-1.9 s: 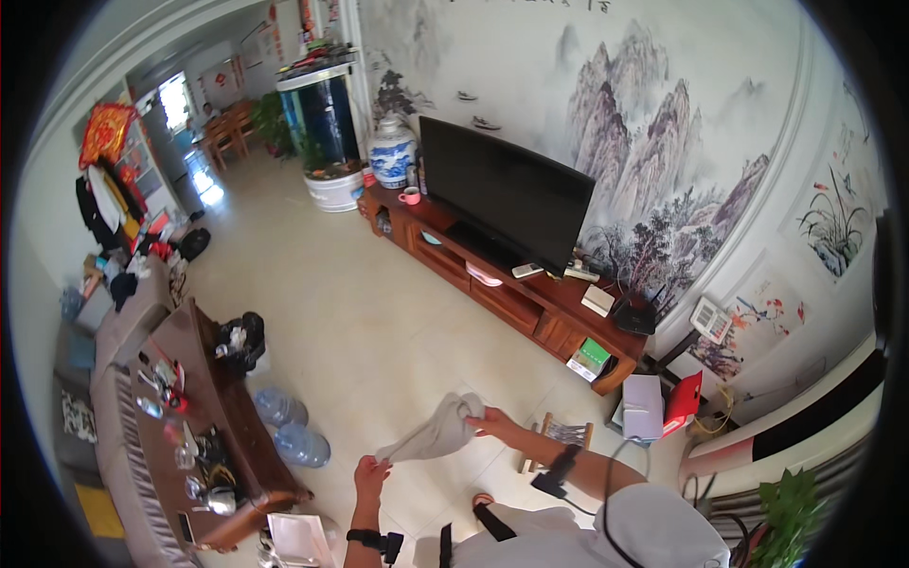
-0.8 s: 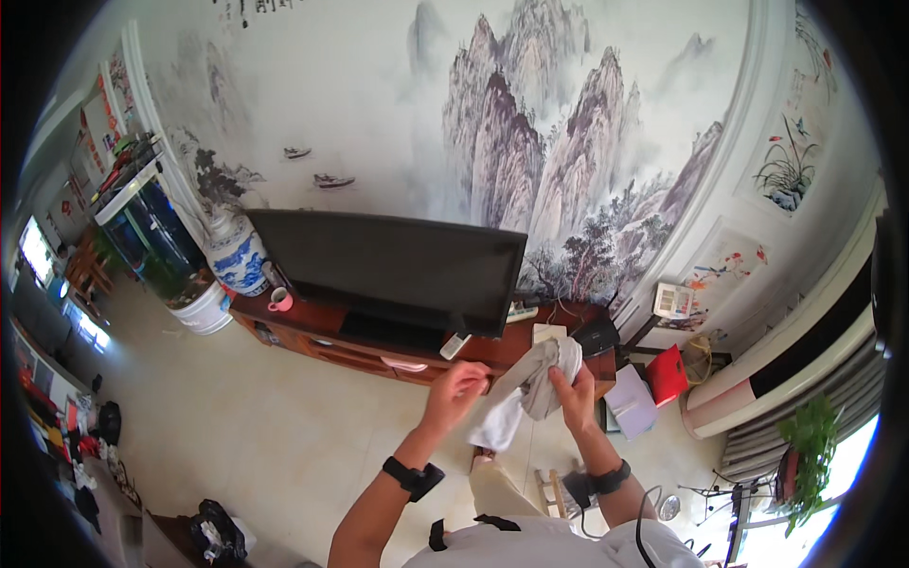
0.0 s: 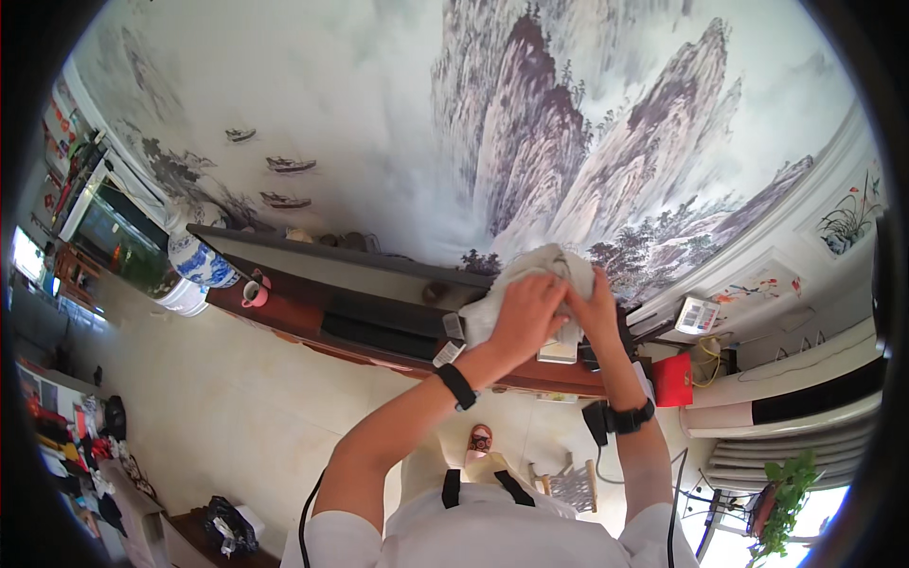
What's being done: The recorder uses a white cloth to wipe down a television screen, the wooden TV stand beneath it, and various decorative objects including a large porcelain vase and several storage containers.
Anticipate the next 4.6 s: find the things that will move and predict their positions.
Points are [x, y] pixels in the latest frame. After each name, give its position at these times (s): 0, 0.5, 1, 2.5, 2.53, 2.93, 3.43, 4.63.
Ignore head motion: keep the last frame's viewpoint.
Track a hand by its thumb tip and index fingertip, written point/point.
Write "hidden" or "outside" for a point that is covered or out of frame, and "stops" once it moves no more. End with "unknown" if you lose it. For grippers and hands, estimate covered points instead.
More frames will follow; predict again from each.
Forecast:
white cloth: [537, 277] [542, 289] [414, 259] [217, 241] [214, 240] [206, 239] [205, 253] [204, 231]
left hand: [562, 314]/[564, 283] [549, 321]/[560, 303] [414, 293]/[419, 270] [224, 241]/[224, 227] [219, 239]/[219, 226] [200, 227]/[200, 219] [180, 237]/[180, 239] [205, 227]/[197, 216]
right hand: [565, 288]/[587, 264] [560, 324]/[581, 287] [425, 290]/[436, 254] [542, 276]/[542, 274] [544, 277]/[544, 274] [547, 276]/[546, 276] [539, 269]/[539, 270] [428, 244]/[420, 227]

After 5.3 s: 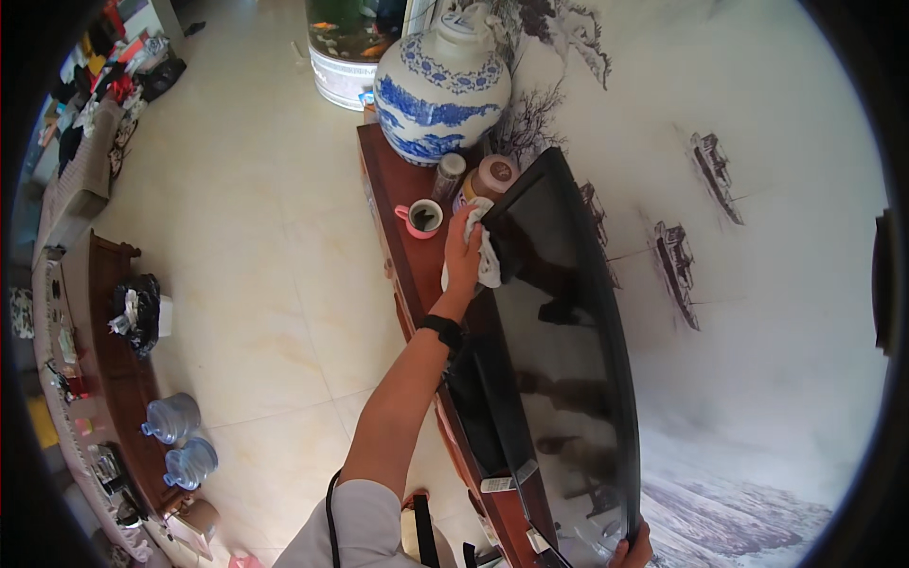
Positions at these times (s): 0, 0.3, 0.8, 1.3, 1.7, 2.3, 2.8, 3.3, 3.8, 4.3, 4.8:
white cloth: [480, 241] [460, 259] [450, 305] [457, 350] [449, 300] [478, 426] [500, 477] [509, 513] [519, 538] outside outside
left hand: [476, 225]/[471, 206] [458, 246]/[453, 232] [454, 298]/[446, 285] [468, 339]/[461, 327] [458, 289]/[453, 278] [496, 431]/[491, 418] [513, 481]/[509, 470] [519, 512]/[516, 503] [517, 528]/[526, 529] outside outside
right hand: [619, 535]/[639, 515] [626, 548]/[641, 533] outside/[645, 557] [630, 552]/[650, 535] [631, 560]/[653, 543] [617, 557]/[664, 522] outside outside outside outside outside

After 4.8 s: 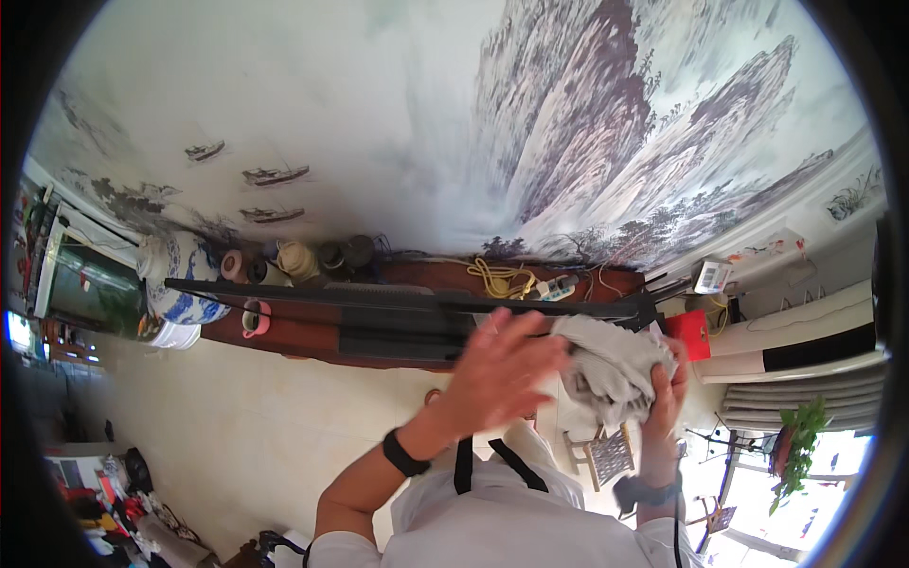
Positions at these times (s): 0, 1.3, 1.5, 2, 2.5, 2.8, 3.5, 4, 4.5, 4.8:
white cloth: [608, 372] [646, 324] [646, 318] [627, 302] [603, 350] [598, 321] [573, 284] [572, 281] [532, 284] [543, 287]
left hand: [540, 390]/[557, 353] [363, 287]/[367, 280] [460, 292]/[462, 286] [541, 395]/[537, 391] [577, 383]/[577, 374] [583, 338]/[587, 333] [573, 311]/[559, 299] [563, 313]/[548, 300] [546, 307]/[531, 297] [543, 314]/[528, 305]
right hand: [650, 363]/[646, 337] [661, 306]/[663, 293] [669, 296]/[668, 289] [642, 286]/[639, 283] [613, 342]/[612, 336] [602, 332]/[601, 312] [573, 289]/[566, 285] [571, 287]/[564, 279] [545, 287]/[535, 277] [551, 292]/[541, 287]

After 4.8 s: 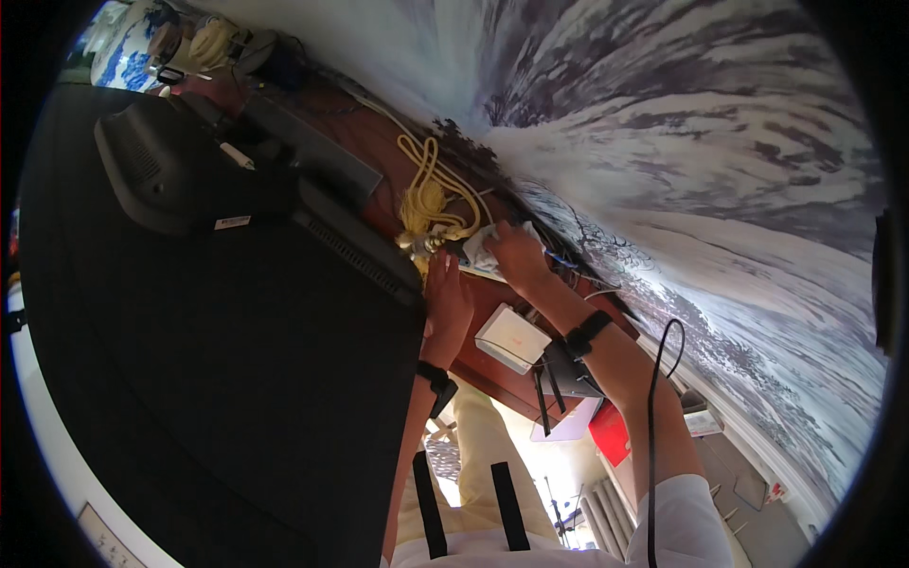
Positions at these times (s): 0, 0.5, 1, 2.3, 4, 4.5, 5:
white cloth: [494, 246] [552, 265] [562, 273] [592, 296] [572, 287] [450, 224] [538, 236]
yellow rope with tassels: [430, 207] [430, 207] [433, 209] [443, 219] [431, 236] [450, 260] [459, 248]
white power strip with plugs: [474, 261] [474, 261] [474, 261] [474, 261] [473, 294] [541, 299] [541, 299]
left hand: [463, 281]/[452, 254] [485, 261]/[467, 227] [501, 240]/[473, 214] [489, 257]/[498, 226] [543, 260]/[542, 246] [567, 267]/[559, 246] [491, 271]/[495, 252]
right hand: [500, 262]/[491, 243] [562, 268]/[566, 242] [574, 281]/[576, 258] [608, 308]/[609, 287] [593, 307]/[605, 278] [457, 218]/[457, 190] [554, 249]/[556, 225]

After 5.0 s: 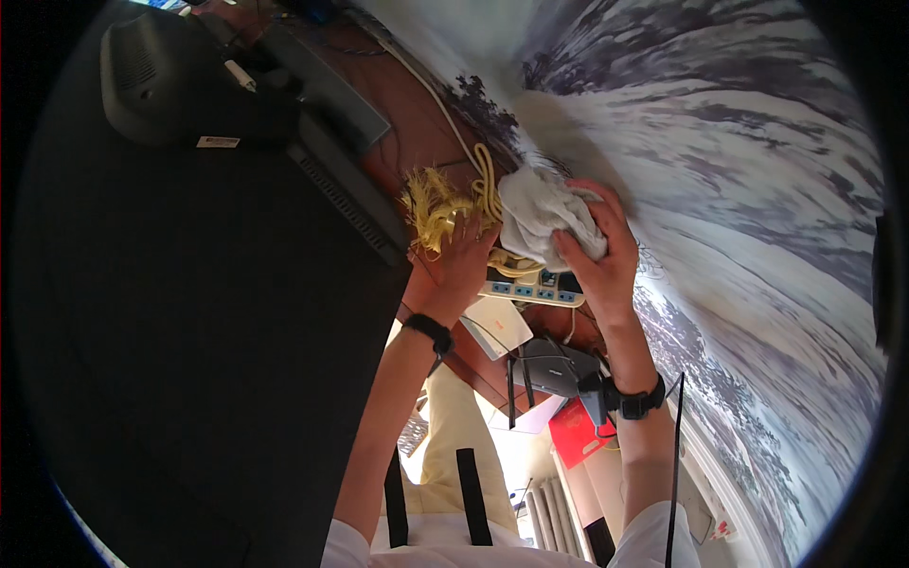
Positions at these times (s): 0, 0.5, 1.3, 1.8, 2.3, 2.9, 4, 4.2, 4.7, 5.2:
white cloth: [545, 217] [600, 299] hidden hidden [442, 443] [469, 397] [461, 408] [463, 404] [429, 285] [460, 233]
yellow rope with tassels: [454, 216] [479, 222] [476, 466] [459, 519] [495, 439] [494, 382] [455, 347] stops
white power strip with plugs: [528, 284] [528, 284] [528, 284] [528, 284] [528, 284] [528, 284] [522, 274] [534, 272] [533, 249] [541, 253]
left hand: [482, 246]/[491, 228] [496, 270]/[499, 261] [454, 522]/[467, 513] [445, 527]/[482, 491] [427, 421]/[433, 412] [416, 337]/[420, 322] [467, 261]/[465, 255] [493, 256]/[485, 242] [522, 241]/[493, 222] [540, 248]/[515, 234]
right hand: [560, 235]/[568, 210] [620, 328]/[635, 301] [443, 507]/[444, 447] [426, 520]/[438, 498] [482, 446]/[472, 431] [501, 411]/[498, 396] [485, 409]/[484, 398] [480, 396]/[481, 387] [477, 281]/[493, 268] [488, 274]/[521, 248]

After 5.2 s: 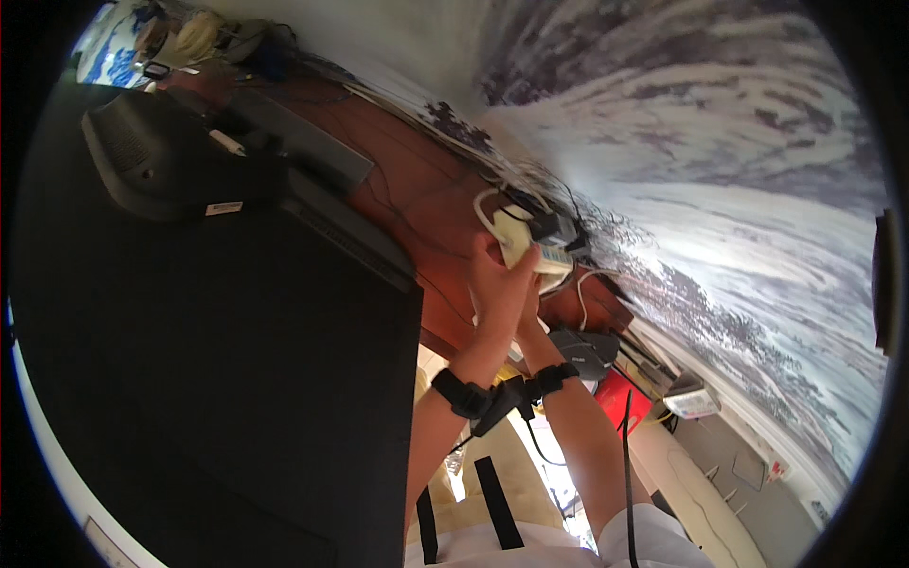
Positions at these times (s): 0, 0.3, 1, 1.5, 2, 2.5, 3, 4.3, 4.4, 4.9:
white cloth: [455, 249] [463, 222] [442, 194] [452, 233] [434, 180] [454, 217] [435, 201] [425, 279] [430, 278] [444, 201]
white power strip with plugs: [533, 248] [523, 239] [530, 241] [525, 235] [521, 239] [509, 235] [503, 232] [480, 237] stops
left hand: [531, 244]/[505, 237] [531, 250]/[505, 240] [531, 250]/[507, 238] [531, 247]/[505, 232] [523, 245]/[500, 236] [511, 240]/[489, 231] [495, 235]/[471, 219] [459, 230]/[427, 222] [467, 238]/[434, 223] [284, 443]/[275, 418]
right hand: [490, 281]/[514, 250] [449, 244]/[465, 210] [441, 216]/[445, 183] [454, 262]/[441, 235] [425, 195]/[415, 167] [460, 241]/[451, 214] [483, 218]/[463, 200] [439, 278]/[440, 254] [444, 287]/[442, 254] [447, 210]/[447, 175]

